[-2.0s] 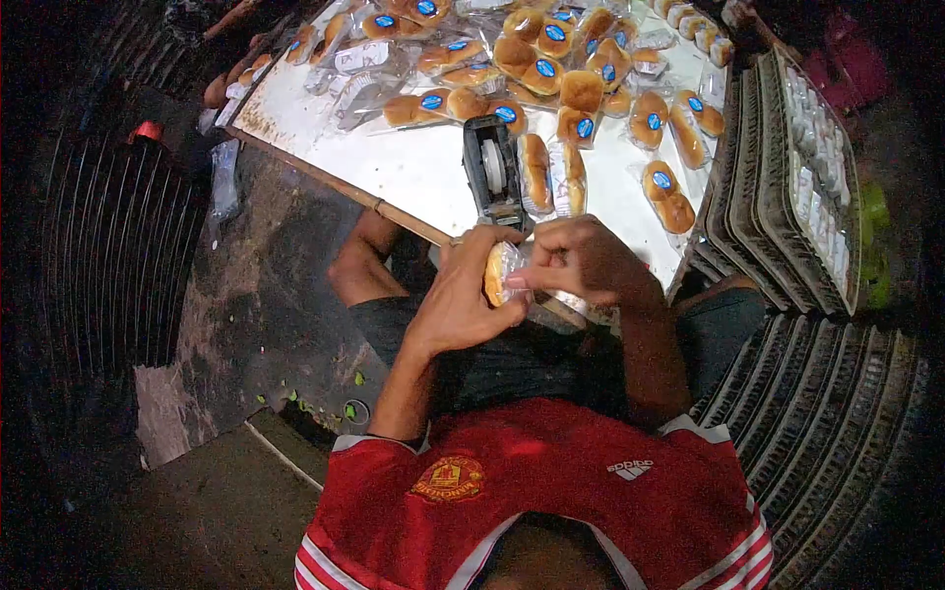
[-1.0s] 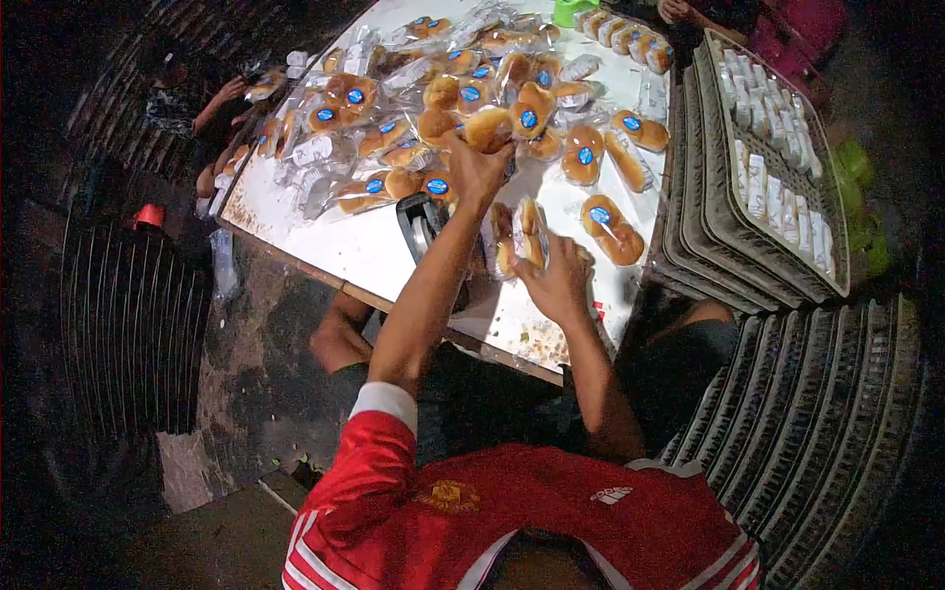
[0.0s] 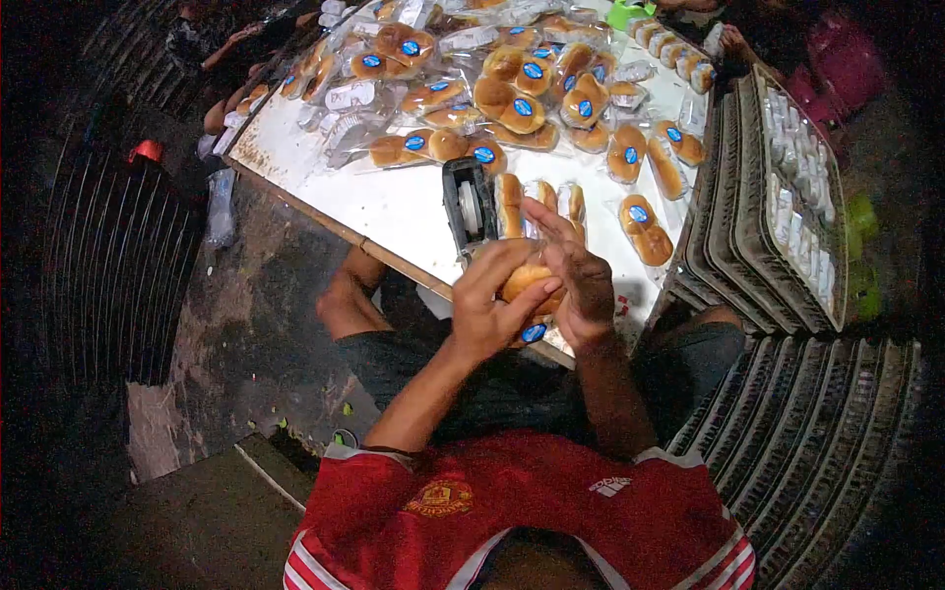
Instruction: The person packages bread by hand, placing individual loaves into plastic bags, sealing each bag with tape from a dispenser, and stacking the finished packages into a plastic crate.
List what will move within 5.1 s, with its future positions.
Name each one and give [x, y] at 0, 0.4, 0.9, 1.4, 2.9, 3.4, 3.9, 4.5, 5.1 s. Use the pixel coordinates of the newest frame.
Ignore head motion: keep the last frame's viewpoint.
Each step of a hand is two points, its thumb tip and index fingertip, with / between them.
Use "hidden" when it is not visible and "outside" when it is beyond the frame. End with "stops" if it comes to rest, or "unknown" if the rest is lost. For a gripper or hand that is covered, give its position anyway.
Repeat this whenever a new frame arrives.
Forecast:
bagged bread with blue label: [532, 299] [517, 329] [495, 311] [439, 287] [600, 221] stops
bagged bread with blue label: [645, 230] [645, 230] [645, 230] [645, 230] [654, 244] [647, 223] [533, 274] [510, 298] [517, 287]
left hand: [551, 277]/[540, 245] [531, 286]/[526, 282] [494, 285]/[484, 283] [465, 303]/[438, 243] [663, 240]/[676, 220] [681, 241]/[643, 196] [490, 177]/[500, 189] [408, 219]/[453, 226] [490, 213]/[492, 216]
right hand: [561, 244]/[541, 220] [545, 263]/[552, 247] [506, 301]/[516, 282] [472, 236]/[484, 238] [588, 252]/[611, 227] [667, 244]/[671, 224] [544, 293]/[553, 246] [519, 321]/[518, 266] [519, 302]/[561, 241]

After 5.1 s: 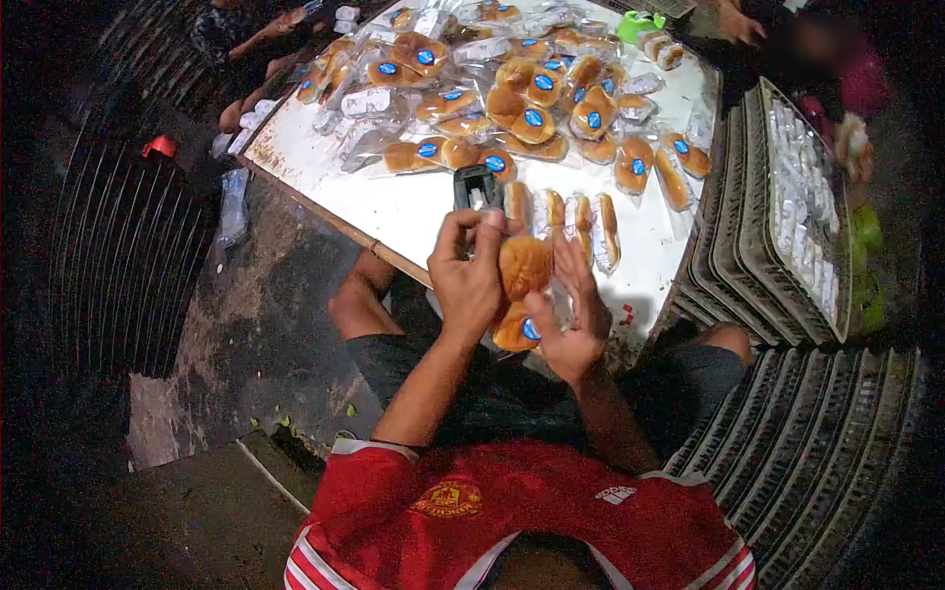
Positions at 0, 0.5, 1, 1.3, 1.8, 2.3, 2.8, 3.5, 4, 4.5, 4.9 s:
bagged bread with blue label: [523, 291] [543, 310] [531, 332] [509, 329] [456, 301] [466, 298] [519, 315] [640, 214] [631, 223] stops
bagged bread with blue label: [478, 158] [478, 158] [478, 158] [478, 158] [478, 158] [478, 158] [478, 158] [534, 173] [526, 304] [511, 307] [516, 326]
left hand: [498, 217]/[500, 220] [567, 288]/[554, 267] [532, 279]/[531, 277] [500, 288]/[493, 293] [475, 317]/[455, 262] [477, 319]/[461, 269] [504, 292]/[544, 269] [508, 148]/[500, 148] [513, 228]/[512, 236] [537, 288]/[528, 265] [523, 281]/[519, 278]
right hand: [524, 303]/[566, 244] [585, 268]/[566, 252] [545, 294]/[552, 283] [510, 307]/[527, 304] [484, 249]/[492, 243] [513, 295]/[528, 302] [544, 311]/[523, 271] [582, 245]/[637, 201] [529, 282]/[564, 231] [557, 258]/[543, 233] [538, 268]/[541, 256]

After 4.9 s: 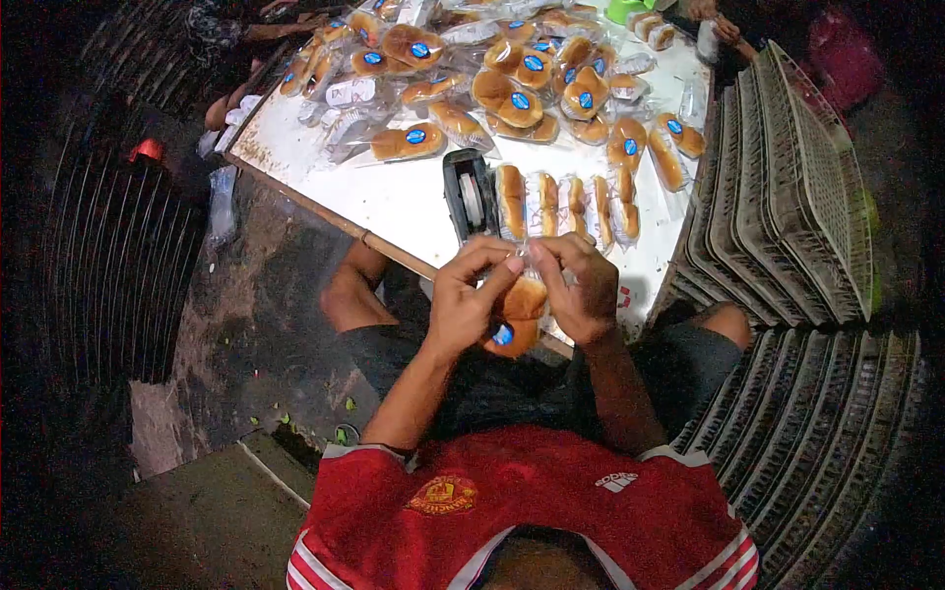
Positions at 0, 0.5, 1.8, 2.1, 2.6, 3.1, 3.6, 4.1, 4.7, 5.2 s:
bagged bread with blue label: [574, 206] [574, 206] [574, 206] [574, 206] [584, 193] [614, 164] [599, 175] [586, 185] [581, 193] [575, 199]
bagged bread with blue label: [601, 211] [601, 211] [601, 211] [601, 211] [609, 208] [648, 170] [879, 178] [612, 206] [607, 207] [603, 207]
bagged bread with blue label: [626, 202] [626, 202] [626, 202] [626, 202] [631, 192] [678, 179] [890, 215] [638, 192] [633, 201] [628, 209]
bagged bread with blue label: [512, 313] [497, 306] [489, 301] [540, 247] [650, 187] [693, 187] [899, 219] [648, 187] hidden hidden
bagged bread with blue label: [626, 145] [626, 145] [626, 145] [626, 145] [626, 145] [626, 145] [626, 145] [626, 145] [632, 138] [646, 207]
left hand: [518, 267]/[514, 263] [504, 271]/[487, 263] [503, 327]/[503, 274] [486, 236]/[503, 216] [618, 231]/[585, 193] [666, 214]/[604, 149] [875, 194]/[869, 96] [600, 205]/[572, 170] [638, 158]/[618, 133] [645, 193]/[613, 167]
right hand: [533, 252]/[536, 240] [509, 294]/[513, 273] [490, 307]/[508, 277] [572, 251]/[561, 239] [619, 209]/[662, 184] [671, 207]/[712, 176] [882, 218]/[902, 210] [617, 200]/[662, 189] [610, 235]/[648, 199] [655, 204]/[656, 177]

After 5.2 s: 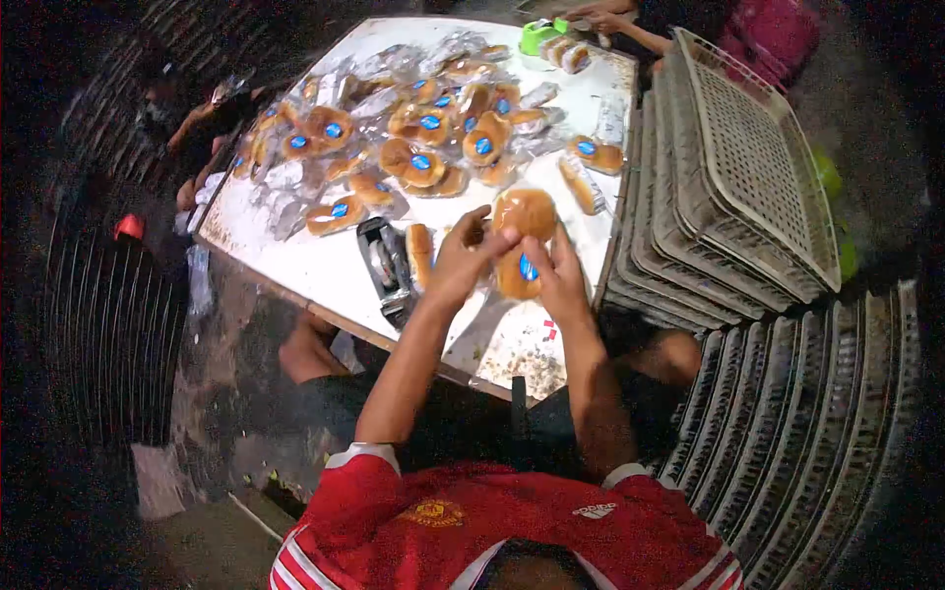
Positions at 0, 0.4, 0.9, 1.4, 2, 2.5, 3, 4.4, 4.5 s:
bagged bread with blue label: [477, 246] [473, 252] [473, 252] [473, 252] [473, 252] [473, 252] [473, 252] [628, 106] [723, 103]
bagged bread with blue label: [497, 250] [491, 251] [491, 251] [491, 251] [491, 251] [491, 251] [491, 251] [686, 130] [773, 136]
bagged bread with blue label: [519, 246] [514, 253] [514, 253] [514, 253] [514, 253] [514, 253] [514, 253] [732, 145] [803, 151]
bagged bread with blue label: hidden hidden [550, 245] [550, 245] [550, 245] [550, 245] [550, 245] [761, 151] [822, 160]
bagged bread with blue label: [523, 242] [459, 317] [442, 342] [439, 373] [347, 344] [364, 337] [427, 342] [796, 147] [800, 160]
bagged bread roll: [419, 254] [419, 254] [419, 254] [419, 254] [419, 254] [419, 254] [419, 254] [507, 64] [629, 52]
bagged bread roll: [447, 255] [447, 255] [447, 255] [447, 255] [447, 255] [447, 255] [447, 255] [571, 80] [676, 77]
left hand: [510, 231]/[492, 210] [431, 247]/[439, 251] [456, 309]/[450, 299] [430, 323]/[432, 316] [372, 351]/[350, 313] [383, 353]/[363, 313] [401, 314]/[435, 297] [610, 139]/[505, 64] [712, 121]/[637, 24]
right hand: [523, 239]/[534, 210] [460, 283]/[479, 246] [474, 277]/[470, 271] [436, 324]/[449, 322] [369, 300]/[392, 287] [416, 328]/[432, 331] [442, 344]/[432, 307] [696, 162]/[773, 134] [775, 151]/[829, 134]

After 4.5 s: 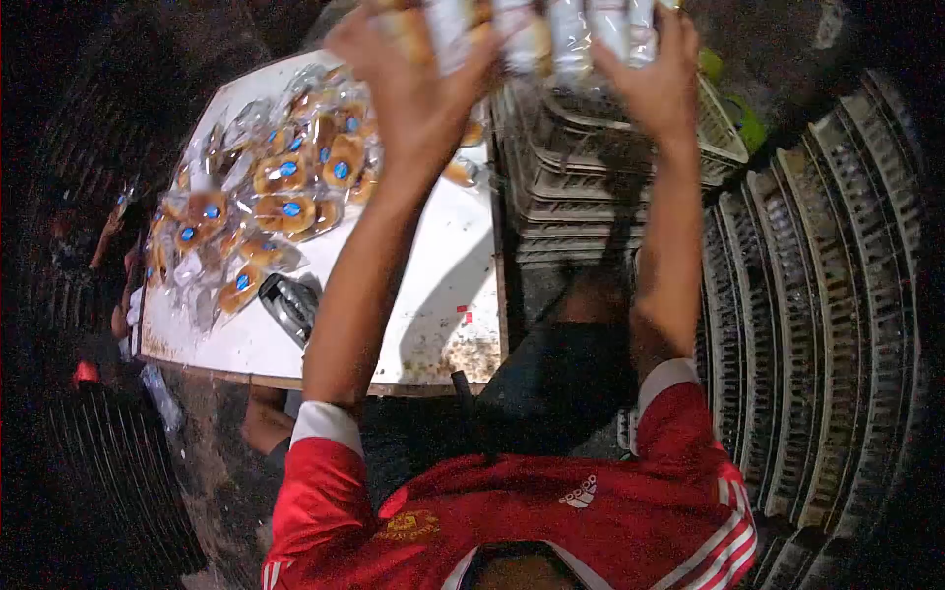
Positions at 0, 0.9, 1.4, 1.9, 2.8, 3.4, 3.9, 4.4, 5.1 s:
bagged bread with blue label: [512, 29] [625, 102] hidden hidden hidden hidden hidden hidden hidden
bagged bread with blue label: [565, 32] [621, 102] hidden hidden hidden hidden hidden hidden hidden
bagged bread with blue label: [607, 29] [640, 106] hidden hidden hidden hidden hidden hidden hidden
bagged bread with blue label: [639, 29] [659, 111] hidden hidden hidden hidden hidden hidden hidden
bagged bread with blue label: [594, 38] [679, 117] hidden hidden hidden hidden hidden hidden hidden
bagged bread with blue label: [461, 173] [437, 154] [367, 320] [341, 359] [354, 391] [319, 406] [288, 394] [319, 387] [322, 299]
bagged bread roll: [402, 29] [573, 94] hidden hidden hidden hidden hidden hidden hidden
bagged bread roll: [453, 29] [601, 99] hidden hidden hidden hidden hidden hidden hidden
left hand: [494, 51]/[379, 5] [425, 369]/[409, 336] [343, 331]/[325, 309] [255, 336]/[266, 331] [303, 362]/[307, 359] [291, 404]/[257, 383] [286, 400]/[252, 377] [318, 403]/[287, 367] [246, 289]/[231, 271]
right hand: [594, 49]/[653, 5] [430, 184]/[438, 144] [352, 292]/[368, 210] [304, 358]/[300, 307] [323, 358]/[321, 348] [290, 409]/[287, 382] [293, 363]/[303, 359] [313, 400]/[331, 382] [321, 325]/[317, 294]

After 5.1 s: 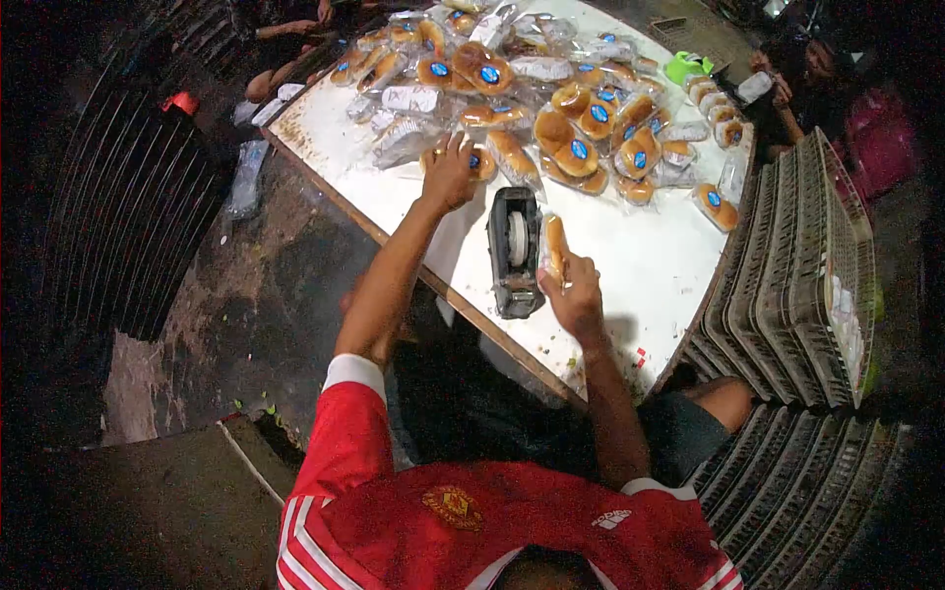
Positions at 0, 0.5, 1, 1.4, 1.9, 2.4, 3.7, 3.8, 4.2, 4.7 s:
bagged bread with blue label: [461, 162] [543, 266] [568, 329] [571, 354] [533, 372] [531, 369] [508, 331] [521, 343] [549, 341] [584, 249]
left hand: [469, 170]/[470, 143] [513, 276]/[551, 251] [537, 259]/[534, 258] [574, 316]/[567, 294] [555, 329]/[548, 328] [538, 315]/[538, 315] [518, 349]/[511, 292] [529, 360]/[529, 304] [538, 312]/[555, 287] [520, 152]/[515, 160]
right hand: [544, 276]/[565, 248] [566, 282]/[558, 249] [579, 333]/[607, 282] [589, 300]/[578, 284] [569, 306]/[575, 298] [561, 318]/[568, 324] [543, 344]/[555, 349] [538, 361]/[559, 362] [559, 334]/[544, 297] [574, 273]/[598, 248]

